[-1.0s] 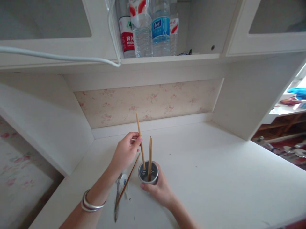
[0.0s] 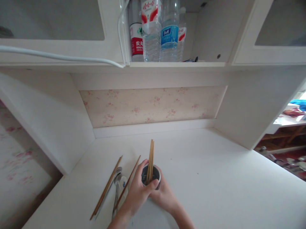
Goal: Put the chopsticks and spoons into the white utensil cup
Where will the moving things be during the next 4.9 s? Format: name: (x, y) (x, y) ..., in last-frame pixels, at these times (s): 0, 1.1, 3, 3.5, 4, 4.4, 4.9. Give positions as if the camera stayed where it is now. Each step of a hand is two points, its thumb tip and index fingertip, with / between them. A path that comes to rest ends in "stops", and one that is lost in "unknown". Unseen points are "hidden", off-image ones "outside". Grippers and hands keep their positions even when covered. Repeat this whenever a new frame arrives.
dark wooden chopstick: (128, 181) (128, 181) (113, 160) (154, 146) (160, 152) (156, 158) (153, 161)
left hand: (155, 178)/(147, 160) (155, 186)/(145, 165) (155, 187)/(148, 166) (157, 191)/(148, 166) stops
right hand: (144, 189)/(149, 166) (144, 188)/(147, 170) (113, 160)/(113, 159) (149, 145)/(165, 129) (160, 145)/(161, 145) (154, 151)/(154, 154) (152, 155)/(151, 160)

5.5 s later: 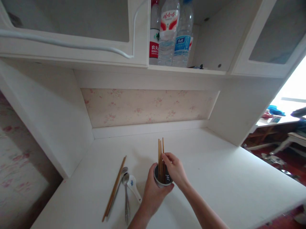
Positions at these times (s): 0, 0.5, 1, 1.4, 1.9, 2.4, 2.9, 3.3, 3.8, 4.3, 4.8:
white utensil cup: (163, 177) (163, 177) (168, 179) stops
wooden chopstick: (114, 188) (114, 188) (114, 188) (114, 188) (113, 185) (106, 179) (126, 182) (148, 153) (159, 154) (161, 160) (163, 160)
left hand: (171, 185)/(159, 164) (172, 185)/(158, 163) (176, 189)/(156, 165) (134, 177)/(130, 174) (119, 180)/(115, 185) (115, 172)/(110, 178) (133, 168)/(135, 160) (152, 152)/(151, 153) (164, 152)/(160, 148) (167, 162)/(162, 157) (165, 158)/(165, 158)
right hand: (163, 154)/(161, 158) (163, 157)/(160, 157) (171, 171)/(165, 165) (171, 169)/(165, 165) (171, 169)/(165, 165) stops

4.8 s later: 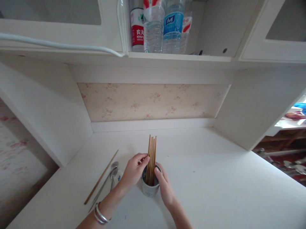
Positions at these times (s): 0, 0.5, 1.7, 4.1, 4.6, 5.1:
wooden chopstick: (102, 176) (102, 176) (102, 176) (94, 182) (82, 179) (151, 145)
left hand: (149, 157)/(151, 157) (147, 168)/(148, 159) (151, 185)/(149, 164) (153, 190)/(150, 165) (153, 189)/(151, 165) unknown
right hand: (156, 168)/(150, 161) (156, 168)/(150, 162) (163, 167)/(153, 168) (91, 181)/(94, 179) (80, 179)/(79, 180) (145, 152)/(148, 146)

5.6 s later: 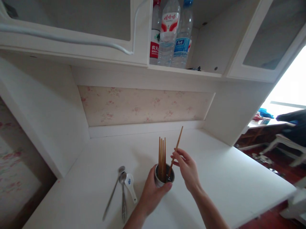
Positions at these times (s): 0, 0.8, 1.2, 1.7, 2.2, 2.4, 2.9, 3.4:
wooden chopstick: (175, 151) (168, 156) (166, 159) (164, 159) hidden hidden hidden hidden
wide-handled metal spoon: (123, 195) (123, 195) (123, 195) (123, 195) (123, 195) (123, 195) (124, 195) (134, 169)
left hand: (171, 183)/(163, 164) (171, 183)/(163, 164) (171, 183)/(162, 164) (172, 183)/(164, 162) (169, 188)/(155, 164) (145, 179)/(143, 170) (125, 183)/(124, 190) (135, 162)/(134, 169)
right hand: (175, 152)/(174, 150) (169, 156)/(165, 157) (167, 159)/(164, 161) (166, 163)/(163, 163) (169, 168)/(164, 162) stops

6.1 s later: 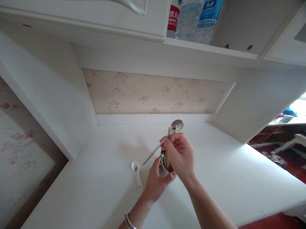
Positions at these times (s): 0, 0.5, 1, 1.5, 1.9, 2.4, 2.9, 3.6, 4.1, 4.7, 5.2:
white utensil cup: (165, 167) (173, 163) (178, 163) (181, 169) (184, 170) (186, 169) (187, 168) (187, 140) (200, 138) stops
thin-handled metal spoon: (164, 141) (184, 150) (193, 144) (214, 132) stops
white ceramic spoon: (137, 173) (137, 173) (137, 173) (137, 173) (141, 168) (170, 151) (170, 162) (201, 133) stops
left hand: (176, 172)/(169, 157) (174, 170)/(167, 154) (178, 169)/(172, 153) (139, 161)/(137, 162) (136, 160)/(133, 167) (169, 146)/(163, 151) (166, 159)/(162, 165) (150, 160)/(143, 171) (150, 161)/(144, 171) (150, 162)/(144, 173) (148, 162)/(148, 172)
right hand: (166, 139)/(170, 144) (179, 150)/(182, 148) (175, 158)/(177, 155) (172, 159)/(169, 150) (174, 159)/(171, 149) (175, 167)/(173, 148) (176, 168)/(171, 150) (180, 144)/(184, 134) (193, 137)/(196, 134) (205, 151)/(216, 147) (149, 159)/(148, 162)

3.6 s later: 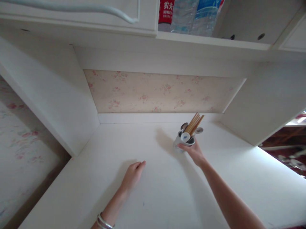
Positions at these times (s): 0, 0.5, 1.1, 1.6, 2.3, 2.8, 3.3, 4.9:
white utensil cup: (184, 142) (200, 140) stops
left hand: (146, 161)/(139, 172) (147, 162)/(140, 172) (147, 163)/(141, 173) (145, 163)/(145, 173) (146, 164)/(146, 175) (145, 165)/(147, 174) (146, 165)/(149, 172) (149, 165)/(142, 174)
right hand: (179, 145)/(184, 135) (195, 138)/(199, 135) (207, 154)/(220, 150) (146, 160)/(145, 163) (146, 162)/(143, 166) (146, 162)/(142, 166) (146, 162)/(143, 167) (192, 141)/(213, 143)

